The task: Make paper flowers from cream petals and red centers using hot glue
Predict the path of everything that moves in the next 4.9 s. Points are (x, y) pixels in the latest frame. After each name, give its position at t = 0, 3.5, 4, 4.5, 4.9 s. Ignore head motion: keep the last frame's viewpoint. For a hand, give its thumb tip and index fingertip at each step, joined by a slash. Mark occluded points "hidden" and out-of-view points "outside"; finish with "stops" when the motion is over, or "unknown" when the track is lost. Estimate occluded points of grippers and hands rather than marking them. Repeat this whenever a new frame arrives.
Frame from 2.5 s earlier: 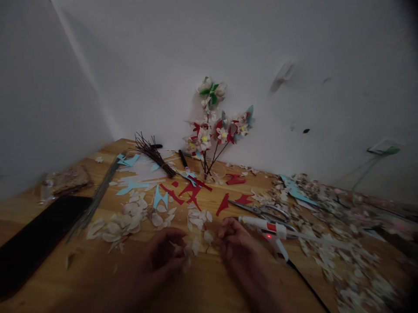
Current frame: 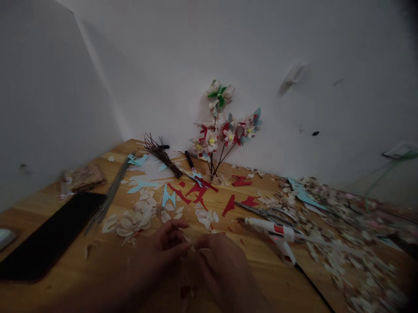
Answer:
white and red hot glue gun: (276, 230) hidden hidden (270, 232) (267, 231)
cream petal: (190, 243) (187, 241) (188, 241) (184, 239) (179, 239)
left hand: (191, 242)/(187, 227) (185, 231)/(176, 214) (185, 230)/(175, 214) (185, 228)/(174, 213) (181, 226)/(171, 213)

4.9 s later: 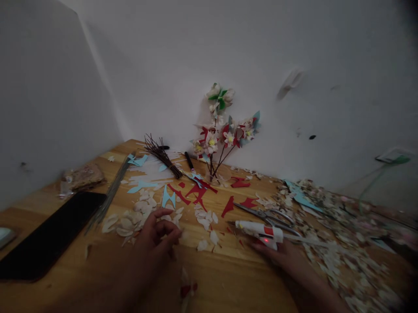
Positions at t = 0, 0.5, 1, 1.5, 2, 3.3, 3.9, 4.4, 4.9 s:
cream paper flower with red center: (187, 290) (187, 290) (202, 270) (215, 252) (213, 250) (208, 246) (205, 248) (204, 249) (202, 250)
cream petal: (180, 238) (184, 233) (178, 228) (181, 228) (183, 232) (194, 252) (195, 253) (195, 253) (194, 257)
left hand: (182, 225)/(172, 212) (182, 223)/(173, 213) (178, 222)/(170, 212) (179, 220)/(170, 210) (180, 224)/(172, 213) (192, 243)/(185, 225) (193, 244)/(185, 226) stops
right hand: (256, 241)/(252, 233) (233, 292)/(227, 285) unknown

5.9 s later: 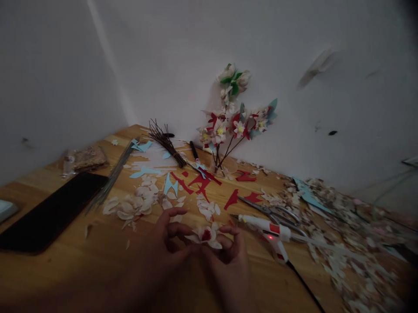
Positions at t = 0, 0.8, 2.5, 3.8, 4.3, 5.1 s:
cream paper flower with red center: (206, 236) (208, 233) (217, 224) (214, 235) (214, 229) (205, 246)
left hand: (200, 242)/(185, 213) (199, 243)/(187, 215) (198, 254)/(200, 232) (204, 270)/(190, 216) unknown
right hand: (201, 242)/(221, 231) (206, 240)/(225, 231) (214, 228)/(231, 228) (213, 236)/(225, 229) (217, 235)/(227, 228) (207, 250)/(208, 242)

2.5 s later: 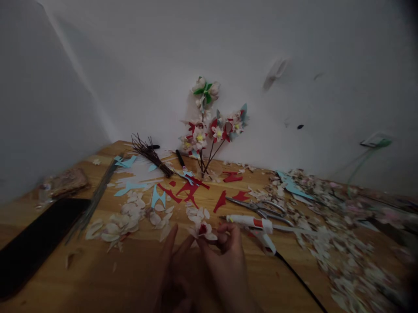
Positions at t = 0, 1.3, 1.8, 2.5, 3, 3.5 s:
cream paper flower with red center: (202, 230) (201, 241) (201, 236) (193, 254) (185, 260) (195, 241)
left hand: (185, 264)/(187, 241) (191, 278)/(177, 226) unknown
right hand: (200, 234)/(217, 231) (201, 242)/(212, 233) (205, 241)/(214, 231) (197, 258)/(196, 249) (181, 270)/(198, 237) (192, 248)/(214, 226)

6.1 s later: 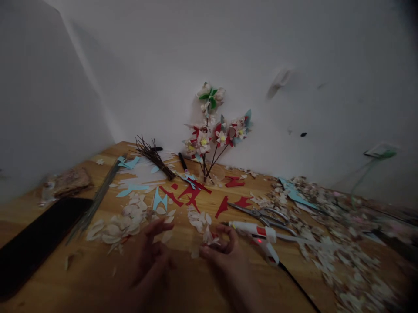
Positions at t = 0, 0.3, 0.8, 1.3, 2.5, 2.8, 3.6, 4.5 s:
cream paper flower with red center: (205, 245) (206, 244) (200, 251) (196, 256) (186, 275) (186, 275) (186, 274) (187, 270)
left hand: (168, 244)/(163, 219) (167, 229)/(163, 220) (190, 256)/(175, 231) (189, 258)/(172, 229) (183, 252)/(175, 234) stops

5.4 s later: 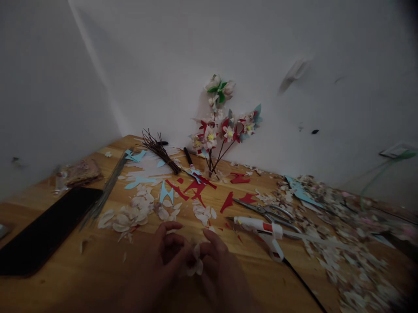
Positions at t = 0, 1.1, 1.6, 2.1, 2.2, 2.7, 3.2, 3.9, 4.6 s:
cream paper flower with red center: (193, 260) (193, 260) (193, 260) (192, 265) (192, 266) (189, 267) (192, 263) (182, 266) (182, 266)
left hand: (192, 241)/(181, 228) (189, 240)/(179, 228) (189, 241)/(180, 228) (191, 243)/(180, 223) (192, 246)/(183, 227) (190, 242)/(183, 228) (179, 226)/(178, 221) (172, 215)/(173, 215) (172, 218)/(172, 214)
right hand: (205, 266)/(201, 231) (205, 263)/(204, 233) (205, 265)/(207, 233) (204, 264)/(203, 233) (204, 265)/(202, 235) (204, 265)/(195, 241) (205, 261)/(196, 236) (216, 247)/(209, 232) (202, 250)/(195, 237)

